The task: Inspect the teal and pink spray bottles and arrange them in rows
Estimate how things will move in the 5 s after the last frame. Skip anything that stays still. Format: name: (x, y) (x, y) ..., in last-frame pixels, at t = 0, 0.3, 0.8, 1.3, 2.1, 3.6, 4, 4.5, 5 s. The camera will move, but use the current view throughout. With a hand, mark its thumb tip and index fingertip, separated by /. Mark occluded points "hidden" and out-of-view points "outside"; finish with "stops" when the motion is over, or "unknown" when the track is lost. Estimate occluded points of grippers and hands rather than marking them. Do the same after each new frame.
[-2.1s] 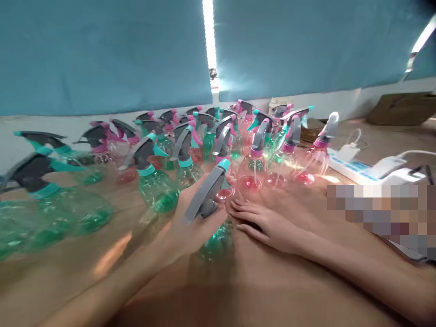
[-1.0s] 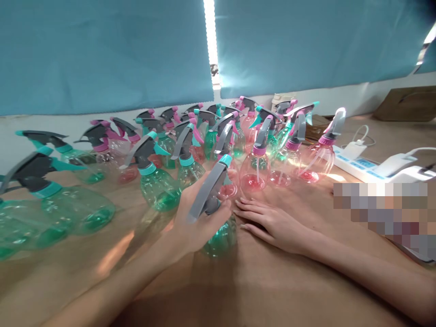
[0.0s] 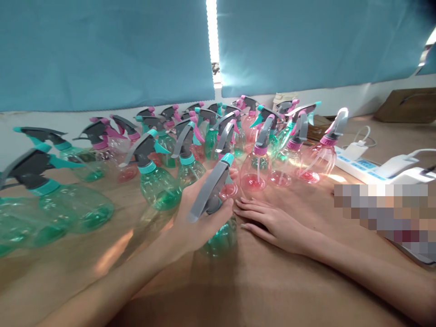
teal spray bottle with grey trigger head: (217, 220) (217, 220) (216, 222) (215, 223) (216, 220) hidden (112, 187) stops
left hand: (228, 199)/(231, 185) (227, 200)/(233, 181) (224, 206)/(233, 196) (226, 205)/(229, 202) (233, 218)/(223, 179) unknown
right hand: (246, 228)/(234, 213) (247, 228)/(232, 213) (246, 228)/(233, 212) (246, 227)/(233, 212) (245, 227)/(234, 214) (223, 241)/(221, 240) (270, 249)/(260, 244) (357, 244)/(356, 222) (354, 239)/(365, 212)

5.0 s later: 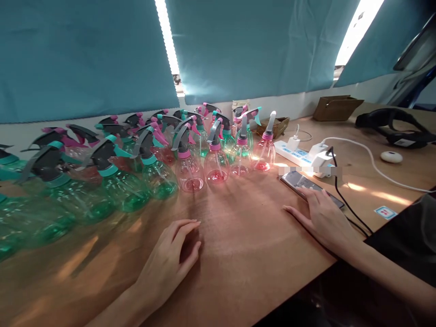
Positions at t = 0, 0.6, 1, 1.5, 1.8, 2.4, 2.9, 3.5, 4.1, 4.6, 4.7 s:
teal spray bottle with grey trigger head: (120, 182) (120, 182) (120, 182) (119, 193) (117, 221) (155, 240) (163, 236) (137, 227) (138, 225) stops
left hand: (196, 241)/(201, 227) (144, 220)/(144, 207) (114, 192)/(91, 187) (127, 192)/(104, 191) (127, 220)/(101, 212) (160, 226)/(145, 198) (168, 212)/(174, 195) (148, 204)/(156, 193) (150, 204)/(160, 185) stops
right hand: (287, 210)/(295, 189) (244, 208)/(244, 188) (205, 228)/(196, 220) (192, 228)/(183, 219) (154, 253)/(157, 211) (158, 276)/(160, 220) (185, 266)/(177, 221) (199, 226)/(192, 211) (201, 226)/(192, 210) stops

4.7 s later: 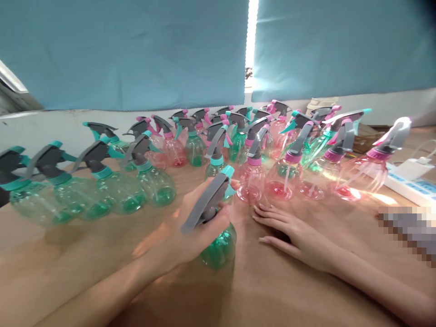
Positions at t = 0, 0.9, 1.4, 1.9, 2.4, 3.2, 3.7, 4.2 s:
left hand: (227, 207)/(235, 187) (219, 211)/(229, 208) (221, 207)/(226, 203) (222, 205)/(231, 189) (222, 206)/(232, 188) (225, 212)/(233, 198) (223, 212)/(230, 208) (222, 208)/(235, 186)

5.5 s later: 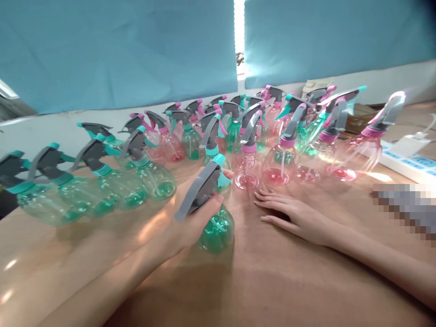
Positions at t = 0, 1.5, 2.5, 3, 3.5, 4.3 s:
left hand: (216, 196)/(227, 178) (217, 196)/(227, 177) (217, 196)/(229, 178) (219, 195)/(228, 182) (221, 200)/(229, 191) (222, 193)/(228, 180)

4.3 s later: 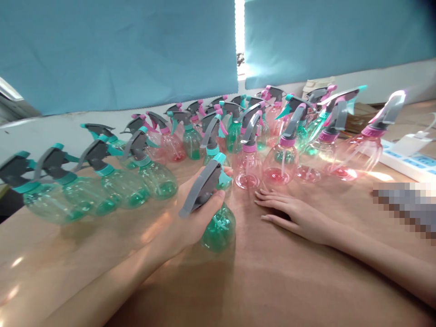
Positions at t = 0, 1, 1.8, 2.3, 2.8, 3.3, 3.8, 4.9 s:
teal spray bottle with grey trigger head: (215, 213) (215, 213) (213, 216) (213, 214) (190, 220) (164, 222) (182, 186) (182, 169)
left hand: (223, 192)/(228, 179) (222, 191)/(229, 176) (217, 193)/(224, 190) (220, 188)/(225, 181) (198, 195)/(198, 190) (154, 210)/(157, 186) (162, 235)/(170, 229) (163, 235)/(172, 233)
right hand: (266, 220)/(254, 205) (267, 220)/(254, 205) (267, 220)/(255, 204) (265, 222)/(254, 207) (215, 250)/(213, 205) (155, 252)/(168, 203) (179, 200)/(181, 170) (189, 190)/(191, 165)

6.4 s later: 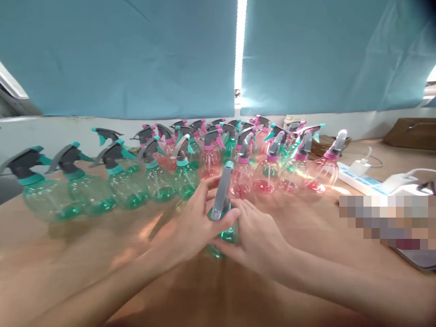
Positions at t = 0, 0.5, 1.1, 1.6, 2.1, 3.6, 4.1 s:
teal spray bottle with grey trigger head: (223, 222) (229, 218) (220, 210) stops
left hand: (235, 211)/(226, 183) (239, 197)/(244, 184) (226, 193)/(235, 179) unknown
right hand: (213, 236)/(221, 213) (249, 239)/(242, 213) (240, 227)/(232, 213) (241, 227)/(232, 213) (243, 221)/(235, 211) (244, 220)/(237, 206) (244, 219)/(238, 206)

